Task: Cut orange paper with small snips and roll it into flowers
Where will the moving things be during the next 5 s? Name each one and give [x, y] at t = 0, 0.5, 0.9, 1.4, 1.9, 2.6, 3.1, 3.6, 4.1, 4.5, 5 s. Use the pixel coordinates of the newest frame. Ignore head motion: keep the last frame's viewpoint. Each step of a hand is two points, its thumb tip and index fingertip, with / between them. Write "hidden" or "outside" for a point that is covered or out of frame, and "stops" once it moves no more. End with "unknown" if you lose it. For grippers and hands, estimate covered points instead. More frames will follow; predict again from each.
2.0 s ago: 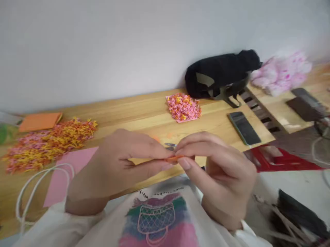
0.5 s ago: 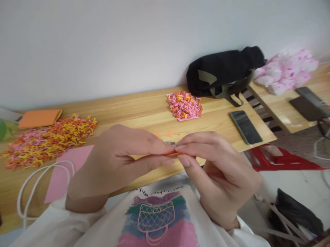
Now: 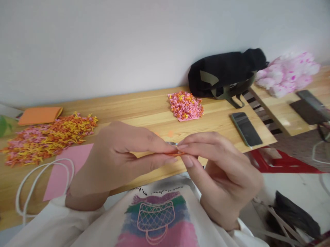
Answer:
small folded orange paper piece: [176, 154] [176, 149] [177, 150] [178, 150] [176, 153] [171, 154] [176, 149] [189, 173] [193, 180] [193, 203] [179, 196]
dark smartphone: [246, 129] [246, 129] [246, 129] [246, 129] [246, 129] [246, 129] [246, 129] [253, 121] [255, 124] [251, 126] [262, 137]
left hand: [180, 157]/[182, 163] [181, 158]/[186, 160] [176, 155]/[186, 162] [176, 153]/[188, 160] [180, 156]/[183, 162] [184, 167]/[177, 160] [181, 150]/[184, 156] [194, 176]/[190, 180] [199, 182]/[193, 189] [197, 206]/[193, 210] [185, 197]/[179, 200]
right hand: [183, 157]/[179, 153] [184, 151]/[182, 148] [185, 153]/[183, 148] [185, 151]/[181, 148] [183, 155]/[180, 151] [182, 155]/[176, 153] [210, 131]/[216, 124] [237, 126]/[254, 119] [237, 127]/[252, 120] [237, 127]/[252, 120] [230, 133]/[241, 125]

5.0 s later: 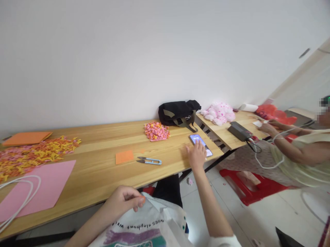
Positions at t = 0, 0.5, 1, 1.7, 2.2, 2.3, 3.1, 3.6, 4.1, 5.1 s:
small folded orange paper piece: [141, 200] [139, 179] [135, 178] [129, 172] [130, 172] [130, 172] [135, 143] [123, 143] stops
dark smartphone: [201, 145] [197, 145] [197, 145] [200, 139] [199, 135] [193, 136] [192, 139] stops
left hand: [146, 197]/[142, 206] [141, 177]/[138, 182] [136, 178]/[135, 183] [130, 171]/[129, 175] [129, 170]/[129, 175] [130, 171]/[129, 175] [135, 143]/[133, 149] [123, 142]/[124, 146] [125, 146]/[126, 146] [125, 148]/[125, 151]
right hand: [187, 147]/[194, 141] [141, 177]/[138, 179] [136, 176]/[134, 180] [198, 144]/[205, 139] [198, 139]/[205, 136] [192, 141]/[198, 136] [137, 141]/[136, 142] [123, 141]/[123, 145] [126, 141]/[127, 144] [126, 143]/[124, 145]

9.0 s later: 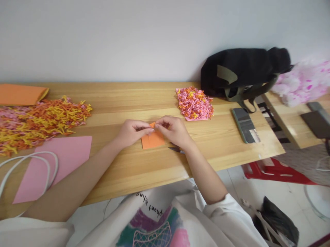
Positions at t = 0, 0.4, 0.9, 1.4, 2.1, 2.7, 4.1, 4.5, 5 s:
left hand: [153, 130]/[151, 134] [154, 129]/[149, 135] [153, 129]/[150, 134] [153, 129]/[149, 134] [156, 132]/[149, 134] [154, 130]/[151, 133] [155, 130]/[152, 125] [153, 125]/[147, 124] [150, 123]/[149, 128]
right hand: [155, 125]/[153, 127] [155, 126]/[153, 128] [155, 125]/[153, 128] [154, 124]/[153, 128] [156, 126]/[154, 129] [155, 126]/[154, 129] [153, 127]/[153, 129] [153, 128]/[152, 126] [149, 126]/[153, 127]

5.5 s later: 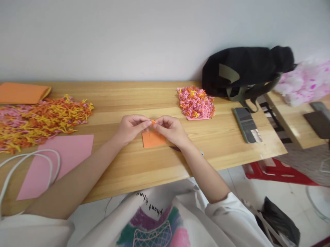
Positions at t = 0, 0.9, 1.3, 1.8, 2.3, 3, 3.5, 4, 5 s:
right hand: [149, 125]/[153, 126] [149, 125]/[154, 127] [149, 125]/[153, 128] [150, 125]/[152, 127] [152, 125]/[154, 127] [149, 126]/[153, 128] [149, 126]/[152, 127] [149, 126]/[152, 127] [148, 126]/[147, 122]

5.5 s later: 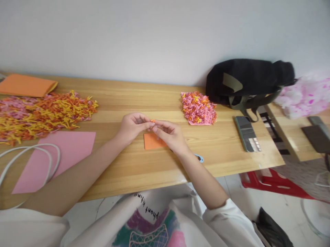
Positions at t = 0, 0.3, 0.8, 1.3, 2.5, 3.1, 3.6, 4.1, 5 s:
small folded orange paper piece: [153, 122] [152, 122] [150, 124] [150, 125] [147, 131] [144, 134] [142, 133] [141, 128] hidden
left hand: [157, 125]/[149, 124] [157, 126]/[147, 124] [157, 129]/[144, 126] [157, 130]/[141, 126] [159, 136]/[140, 129] [158, 138]/[141, 132] [158, 138]/[149, 136] [161, 134]/[143, 133] unknown
right hand: [151, 129]/[150, 124] [150, 131]/[148, 125] [150, 134]/[147, 127] [150, 136]/[146, 128] [147, 144]/[136, 133] [142, 150]/[128, 132] [140, 153]/[131, 122] [143, 142]/[148, 111] [162, 122]/[162, 112]

